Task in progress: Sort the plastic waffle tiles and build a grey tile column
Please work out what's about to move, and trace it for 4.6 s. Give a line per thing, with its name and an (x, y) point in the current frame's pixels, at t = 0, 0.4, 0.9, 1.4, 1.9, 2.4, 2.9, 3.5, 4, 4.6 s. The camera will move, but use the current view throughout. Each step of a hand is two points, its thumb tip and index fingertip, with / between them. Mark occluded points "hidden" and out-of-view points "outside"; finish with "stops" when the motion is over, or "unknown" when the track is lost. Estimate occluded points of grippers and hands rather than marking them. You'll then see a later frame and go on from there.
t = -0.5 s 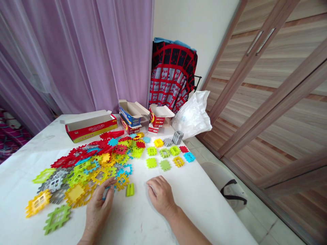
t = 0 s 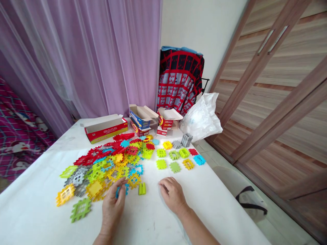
yellow waffle tile with round hole: (112, 174) (112, 174) (112, 174) (107, 177) (124, 189) (142, 187) (147, 186) (147, 185) (173, 167) (189, 163)
left hand: (124, 185)/(124, 180) (119, 186)/(121, 181) (121, 188)/(125, 186) (113, 185)/(114, 177) (121, 182)/(122, 183) (141, 178)/(141, 185) (143, 184)/(140, 188) (146, 185)/(140, 187) (143, 182)/(143, 184) (144, 183)/(143, 185)
right hand: (163, 185)/(159, 187) (164, 185)/(159, 187) (163, 185)/(159, 187) (163, 186)/(159, 187) (163, 187)/(159, 189) (151, 199)/(153, 179) (155, 188)/(152, 181) (151, 194)/(152, 179) (176, 175)/(180, 167) (192, 168)/(197, 162)

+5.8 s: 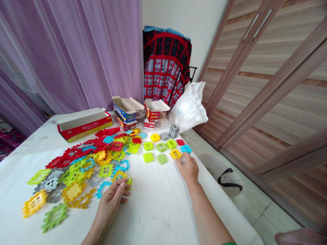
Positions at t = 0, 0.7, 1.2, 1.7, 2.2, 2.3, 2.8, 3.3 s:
yellow waffle tile with round hole: (176, 154) (175, 155) (176, 154) (153, 169) stops
left hand: (126, 182)/(128, 182) (126, 183)/(127, 187) (120, 182)/(123, 190) stops
right hand: (178, 160)/(182, 153) (178, 160)/(182, 153) (177, 159)/(183, 152) (155, 174)/(157, 170) (154, 174)/(158, 169) (154, 174)/(158, 170) (155, 174)/(156, 168) (155, 173)/(155, 168)

